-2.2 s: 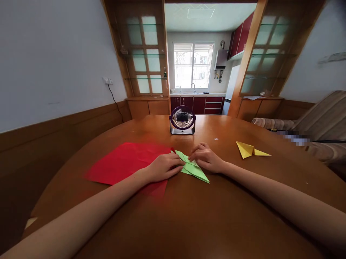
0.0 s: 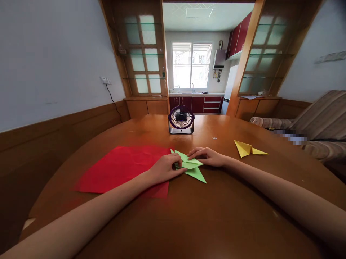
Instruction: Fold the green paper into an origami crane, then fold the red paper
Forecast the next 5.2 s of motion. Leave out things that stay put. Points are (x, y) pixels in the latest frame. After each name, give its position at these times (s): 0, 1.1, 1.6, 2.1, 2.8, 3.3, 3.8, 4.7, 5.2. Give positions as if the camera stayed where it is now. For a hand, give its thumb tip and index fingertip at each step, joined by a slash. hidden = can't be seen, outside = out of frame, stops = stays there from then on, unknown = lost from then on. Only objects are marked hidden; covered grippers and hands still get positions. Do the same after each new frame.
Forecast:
green paper: (190, 166) (189, 167) (182, 156) (185, 156) (183, 152) (187, 154) (174, 149) (185, 153) (186, 144)
left hand: (185, 168)/(181, 169) (185, 167)/(187, 162) (180, 149)/(180, 146) (181, 148)/(183, 149) (186, 161)/(178, 136) (179, 148)/(182, 149) (173, 144)/(173, 145) (181, 150)/(181, 152) (175, 145)/(172, 143)
right hand: (195, 163)/(189, 161) (192, 154)/(189, 157) (189, 151)/(187, 152) (190, 148)/(193, 143) (188, 151)/(191, 156) (191, 148)/(192, 157) (189, 156)/(188, 147) (190, 158)/(189, 136) (202, 137)/(202, 144)

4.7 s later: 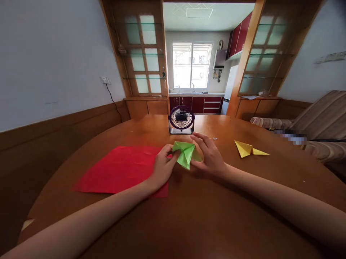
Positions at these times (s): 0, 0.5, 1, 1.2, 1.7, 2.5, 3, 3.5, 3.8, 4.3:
green paper: (185, 153) (186, 144) (193, 145) (192, 148) (192, 149) (166, 146) (147, 162) (148, 166) (148, 166) (151, 160)
left hand: (181, 150)/(181, 152) (175, 145)/(172, 143) (169, 139)/(168, 137) (178, 141)/(161, 130) (174, 156)/(186, 150) (141, 150)/(146, 151) (132, 159)/(135, 163) (161, 164)/(160, 150) (162, 164)/(158, 149) (164, 160)/(160, 147)
right hand: (190, 158)/(189, 136) (202, 137)/(202, 144) (201, 140)/(202, 146) (199, 140)/(202, 149) (198, 141)/(199, 149) (189, 148)/(195, 154) (169, 160)/(172, 157) (164, 174)/(166, 153) (168, 171)/(166, 155) (208, 137)/(209, 142)

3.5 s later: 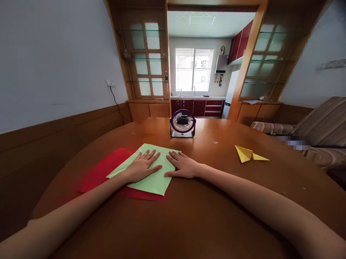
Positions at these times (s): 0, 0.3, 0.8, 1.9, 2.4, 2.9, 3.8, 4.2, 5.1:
green paper: (149, 169) (149, 169) (151, 164) (148, 160) (150, 157) (145, 155) stops
yellow paper: (248, 155) (248, 155) (248, 155) (249, 154) (240, 152) (190, 156) (179, 149) (183, 154) (183, 155)
left hand: (162, 167)/(161, 153) (163, 167)/(159, 152) (164, 163)/(161, 150) (171, 167)/(171, 156) (174, 181)/(177, 161) (181, 153)/(178, 138) (174, 144)/(171, 146) (180, 145)/(176, 140) (176, 140)/(176, 139)
right hand: (164, 177)/(166, 156) (168, 174)/(167, 158) (208, 142)/(209, 147) (242, 150)/(247, 148) (241, 152)/(236, 148) (194, 154)/(191, 150) (185, 161)/(185, 146) (189, 153)/(186, 153) (188, 158)/(188, 157)

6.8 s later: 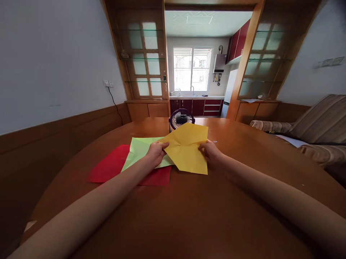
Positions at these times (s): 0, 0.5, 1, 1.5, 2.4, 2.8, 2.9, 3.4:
yellow paper: (187, 147) (191, 151) (188, 148) (189, 152) (182, 154) (144, 154) stops
left hand: (169, 144)/(168, 137) (171, 153)/(176, 144) (168, 139)/(168, 138) (172, 156)/(174, 146) (164, 147)/(170, 132) (129, 151)/(133, 142) (135, 153)/(138, 142) (156, 156)/(154, 149)
right hand: (200, 150)/(197, 142) (201, 147)/(202, 141) (200, 146)/(202, 138) (200, 152)/(204, 135) (192, 157)/(193, 148) (191, 156)/(193, 148) (191, 157)/(193, 148) (164, 151)/(162, 141)

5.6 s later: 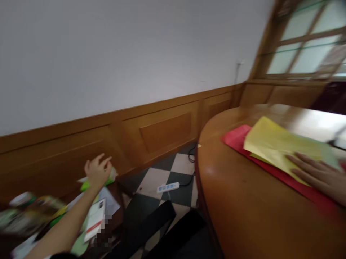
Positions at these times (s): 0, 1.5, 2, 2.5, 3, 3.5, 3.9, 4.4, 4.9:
green paper: (328, 154) (328, 154) (328, 154) (328, 154) (328, 154) (328, 154) (335, 152) (298, 143) (296, 141)
yellow paper: (284, 147) (289, 152) (291, 151) outside outside outside outside outside outside
red paper: (262, 164) (262, 164) (262, 164) (262, 164) (262, 164) (262, 164) (262, 164) (250, 133) (255, 130)
left hand: (110, 161)/(115, 155) (281, 136)/(274, 128) (272, 125)/(270, 123) (312, 122)/(306, 118) outside outside outside (329, 169)/(331, 162) (325, 173)/(316, 154)
right hand: (304, 187)/(281, 172) outside/(329, 168) outside outside outside outside outside outside outside

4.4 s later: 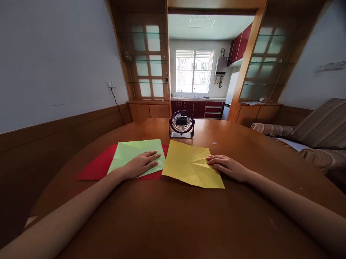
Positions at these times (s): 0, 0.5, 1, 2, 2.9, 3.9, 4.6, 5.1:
red paper: (101, 165) (101, 161) (104, 157) stops
left hand: (158, 163)/(162, 155) (159, 166)/(157, 153) (168, 179)/(179, 166) (170, 172)/(165, 179) (169, 170)/(158, 173) (198, 168)/(196, 158) (181, 168)/(179, 158) (180, 170)/(180, 159)
right hand: (214, 166)/(206, 164) (212, 172)/(205, 161) (210, 177)/(202, 164) (212, 166)/(208, 172) (208, 163)/(217, 168) (202, 166)/(197, 154) (198, 175)/(197, 157) (203, 164)/(200, 160)

